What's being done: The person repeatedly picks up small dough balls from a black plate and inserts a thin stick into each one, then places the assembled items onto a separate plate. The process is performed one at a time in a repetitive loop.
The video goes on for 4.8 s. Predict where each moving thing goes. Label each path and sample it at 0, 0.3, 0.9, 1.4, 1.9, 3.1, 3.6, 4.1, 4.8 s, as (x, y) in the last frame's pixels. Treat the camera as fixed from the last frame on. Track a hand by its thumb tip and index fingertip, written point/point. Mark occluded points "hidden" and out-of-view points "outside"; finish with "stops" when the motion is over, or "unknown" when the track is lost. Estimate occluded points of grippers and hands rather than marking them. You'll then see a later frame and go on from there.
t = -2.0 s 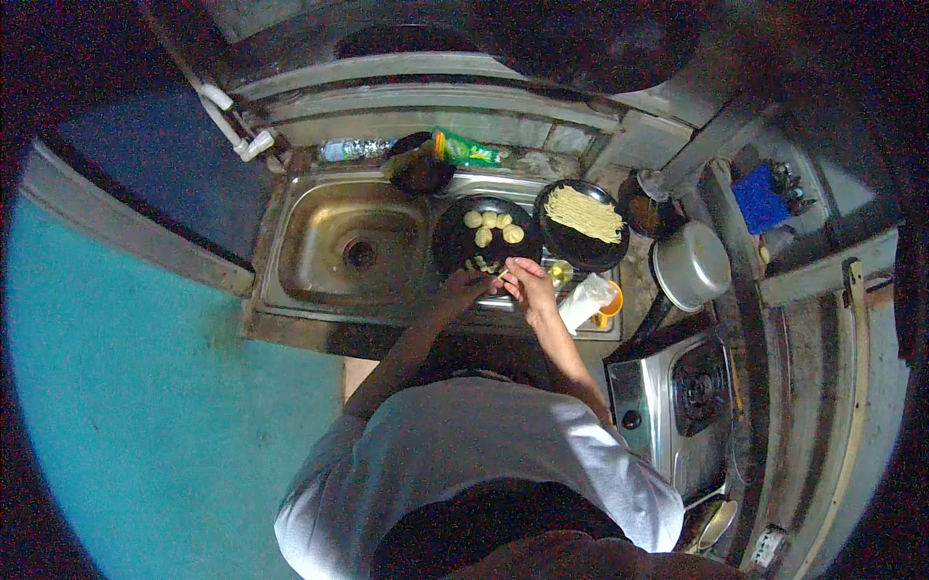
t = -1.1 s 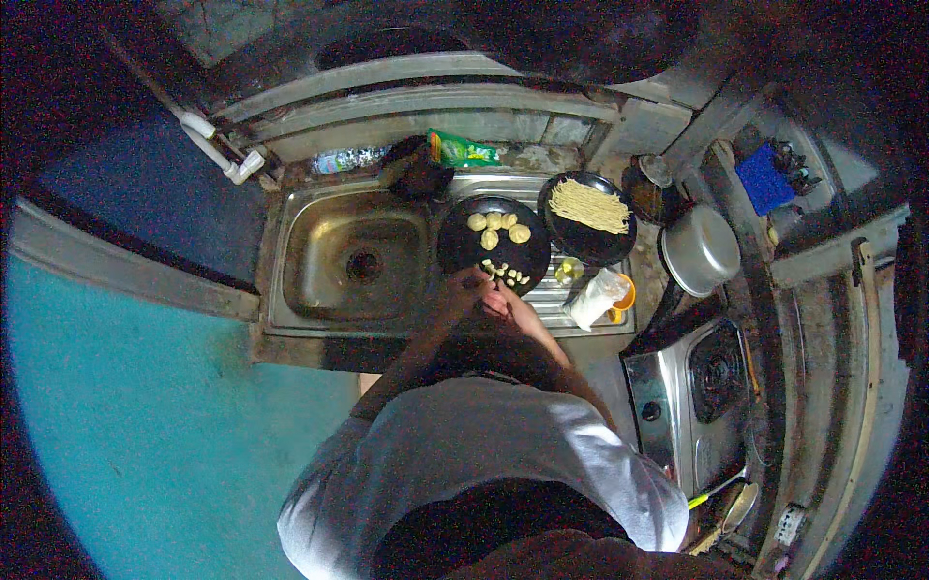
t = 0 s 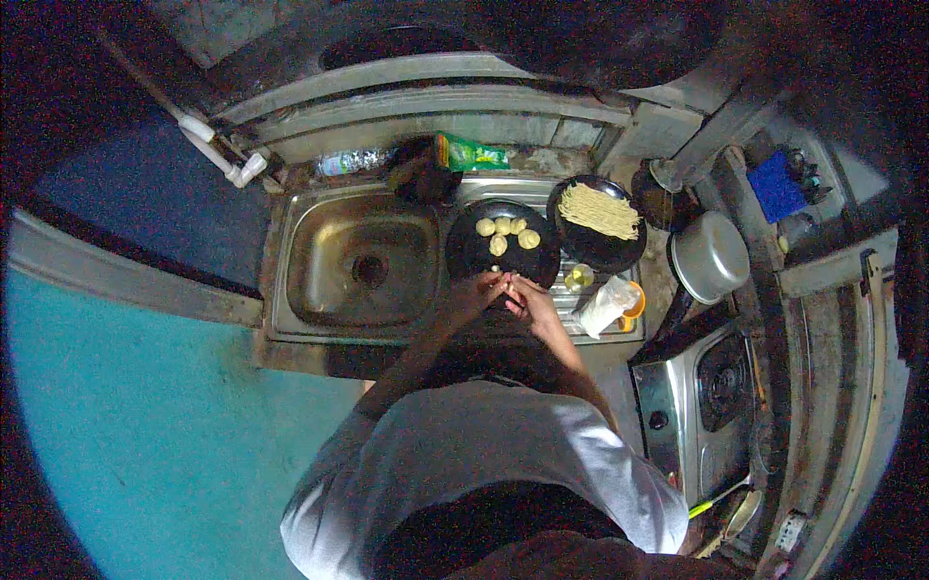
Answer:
left hand: (504, 286)/(505, 281) (504, 291)/(503, 287) (495, 298)/(491, 298) (495, 298)/(491, 289) (495, 301)/(488, 299) (491, 297)/(485, 293) (491, 299)/(484, 286) (492, 299)/(490, 292) (486, 293)/(497, 289)
right hand: (515, 279)/(509, 276) (513, 274)/(505, 272) (523, 271)/(517, 273) (497, 290)/(489, 292) (511, 284)/(509, 284) (510, 281)/(508, 283) (508, 284)/(507, 280) (507, 284)/(506, 283) (501, 289)/(490, 291)

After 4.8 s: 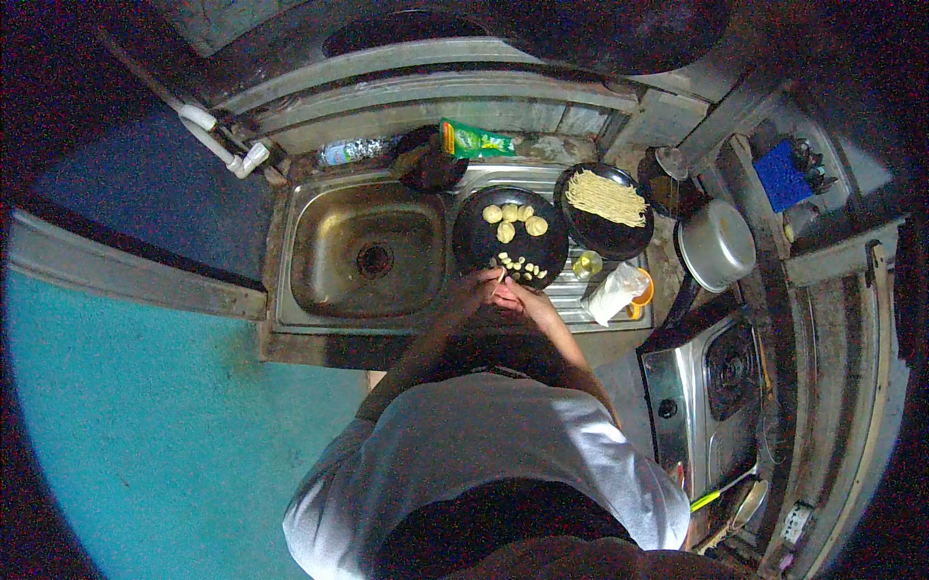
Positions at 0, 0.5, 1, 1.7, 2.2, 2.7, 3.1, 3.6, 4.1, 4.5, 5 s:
thin pale dough strand: (502, 277) (503, 284) (502, 277) (510, 275) (500, 278) (495, 274) (489, 267) (486, 265) (489, 268) (496, 272) (505, 272)
left hand: (494, 281)/(505, 276) (500, 298)/(499, 277) (502, 287)/(499, 272) (495, 292)/(487, 280) (500, 287)/(494, 274) (492, 273)/(498, 276) (485, 272)/(482, 254) (497, 280)/(473, 247) (491, 273)/(471, 255) (490, 279)/(481, 265) (490, 281)/(483, 269)
right hand: (510, 276)/(498, 278) (513, 277)/(506, 275) (514, 274)/(507, 271) (524, 269)/(517, 259) (510, 274)/(506, 273) (519, 266)/(504, 275) (503, 289)/(498, 283) (507, 287)/(502, 281) (506, 286)/(506, 282) (507, 286)/(510, 278) (512, 280)/(521, 266)

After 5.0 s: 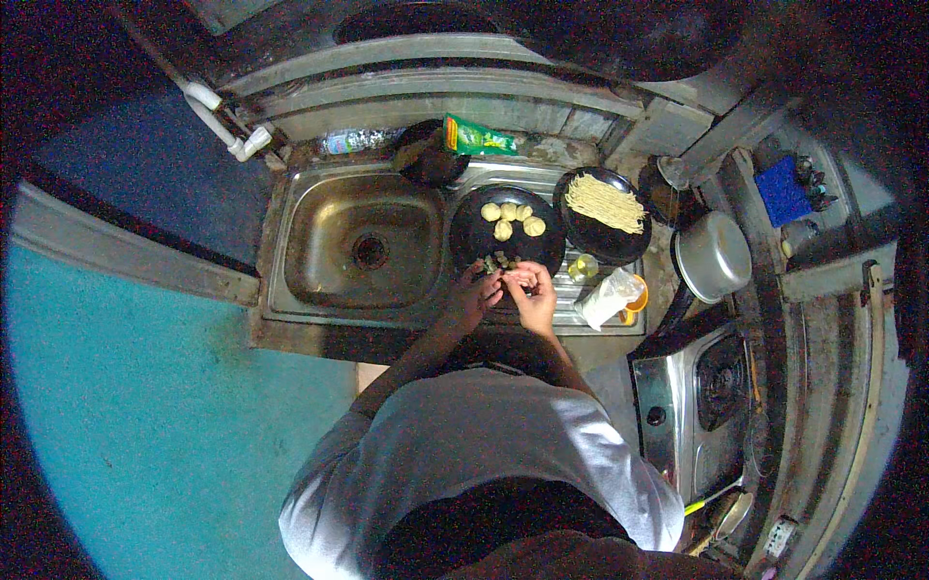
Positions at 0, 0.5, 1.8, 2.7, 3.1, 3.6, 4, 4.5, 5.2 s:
thin pale dough strand: (501, 271) (510, 271) (615, 204) (622, 223) hidden hidden hidden hidden hidden
small pale dough piece: (518, 260) (518, 260) (518, 260) (518, 260) (518, 260) (518, 258) (461, 261) (523, 239) (508, 247)
left hand: (485, 279)/(479, 266) (487, 273)/(497, 271) (486, 289)/(486, 293) (485, 293)/(485, 300) (480, 288)/(481, 292) (475, 278)/(477, 282) (483, 250)/(488, 252) (534, 270)/(533, 264) (488, 236)/(502, 240)
right hand: (509, 279)/(519, 265) (519, 271)/(519, 266) (626, 198)/(627, 201) (635, 233)/(643, 235) (598, 230)/(599, 224) (518, 260)/(521, 257) (458, 294)/(458, 277) (543, 199)/(511, 200) (510, 253)/(505, 242)

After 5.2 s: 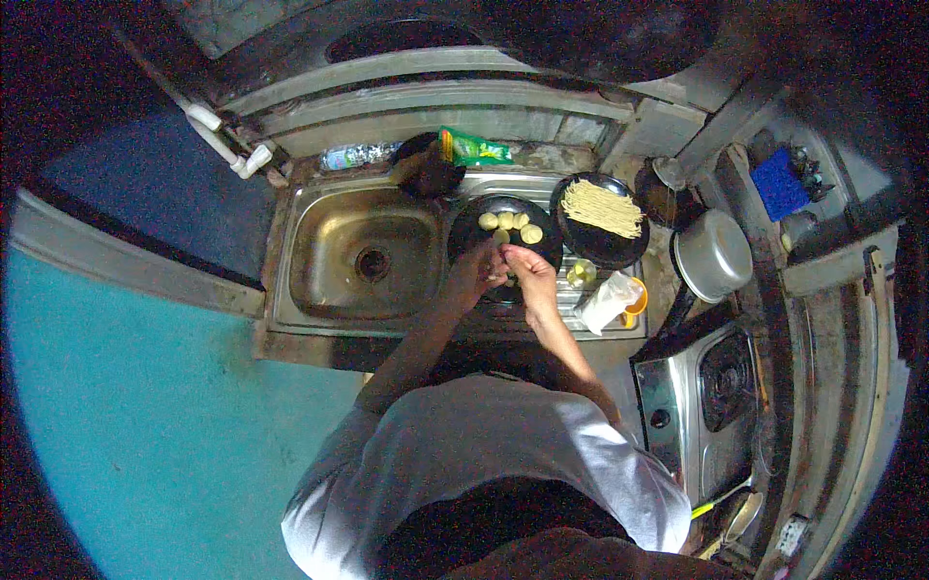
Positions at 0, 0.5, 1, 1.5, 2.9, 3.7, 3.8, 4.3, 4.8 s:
small pale dough piece: (502, 254) (507, 266) (504, 267) (507, 281) (517, 289) (497, 289) stops
left hand: (486, 245)/(500, 248) (504, 276)/(509, 277) (494, 279)/(497, 279) (503, 290)/(503, 291) (513, 302)/(509, 300) (494, 291)/(485, 277) (493, 289)/(484, 276) (505, 293)/(499, 277) (497, 296)/(488, 280)
right hand: (507, 260)/(501, 250) (515, 259)/(512, 254) (523, 262)/(513, 257) (515, 274)/(509, 274) (523, 281)/(514, 289) (509, 281)/(491, 298) (508, 282)/(490, 297) (515, 279)/(508, 286) (514, 278)/(504, 284)

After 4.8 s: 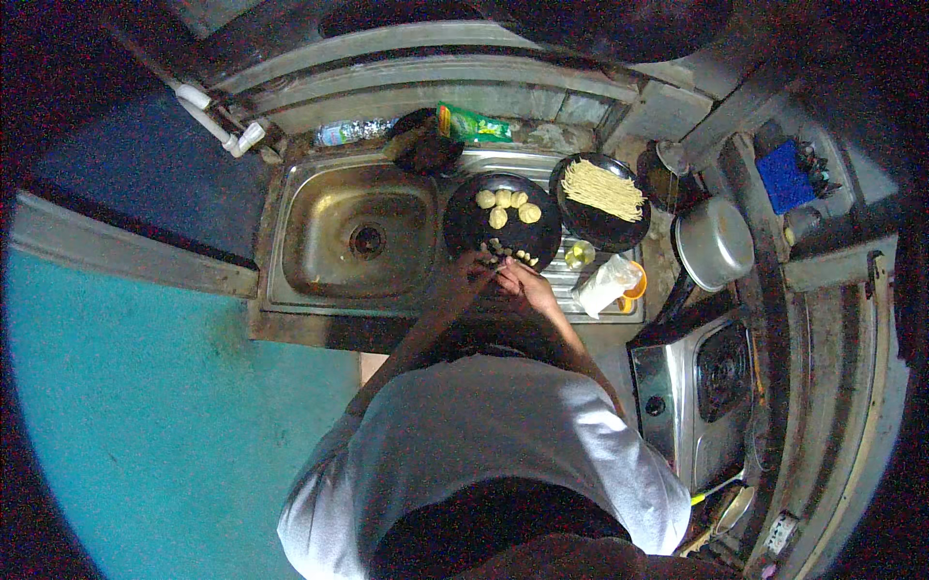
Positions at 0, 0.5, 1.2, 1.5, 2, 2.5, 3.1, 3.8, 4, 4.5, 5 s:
left hand: (493, 275)/(484, 259) (495, 279)/(491, 273) (498, 281)/(492, 265) (499, 282)/(494, 270) (492, 283)/(489, 275) (489, 279)/(484, 275) (498, 281)/(493, 274) (492, 282)/(483, 272) (500, 278)/(495, 268) (490, 284)/(485, 278) (505, 273)/(499, 260)

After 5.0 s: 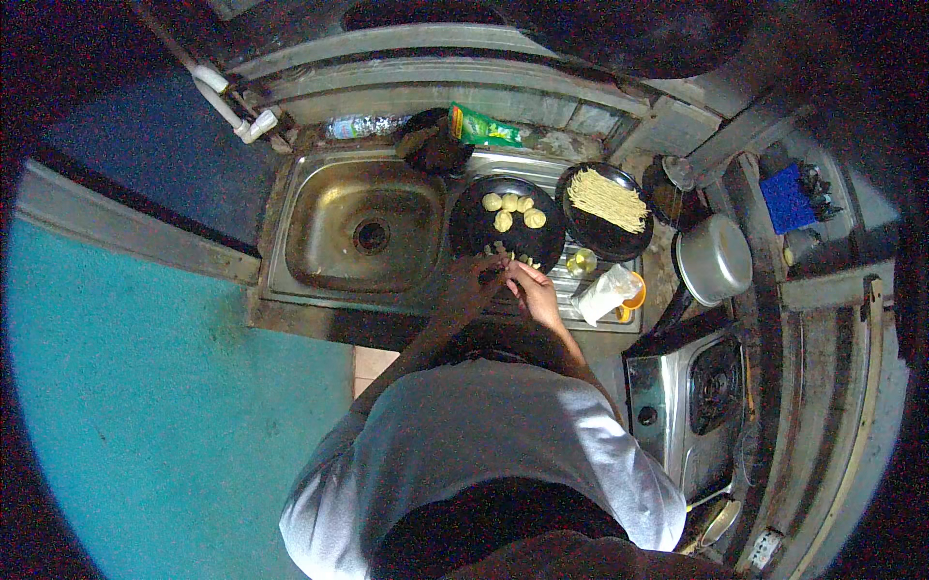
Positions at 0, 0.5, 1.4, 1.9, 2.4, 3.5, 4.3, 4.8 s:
small pale dough piece: (507, 267) (512, 270) (488, 249) (497, 285) (501, 294) (530, 270) (617, 180) (624, 201)
left hand: (508, 276)/(503, 263) (504, 285)/(499, 279) (489, 265)/(480, 239) (495, 287)/(495, 267) (490, 302)/(492, 291) (501, 284)/(507, 289) (490, 280)/(489, 260) (494, 277)/(490, 257)
right hand: (513, 269)/(505, 268) (527, 260)/(520, 259) (502, 281)/(497, 279) (505, 298)/(501, 288) (515, 300)/(516, 294) (563, 258)/(561, 249) (641, 169)/(639, 166) (641, 205)/(640, 205)

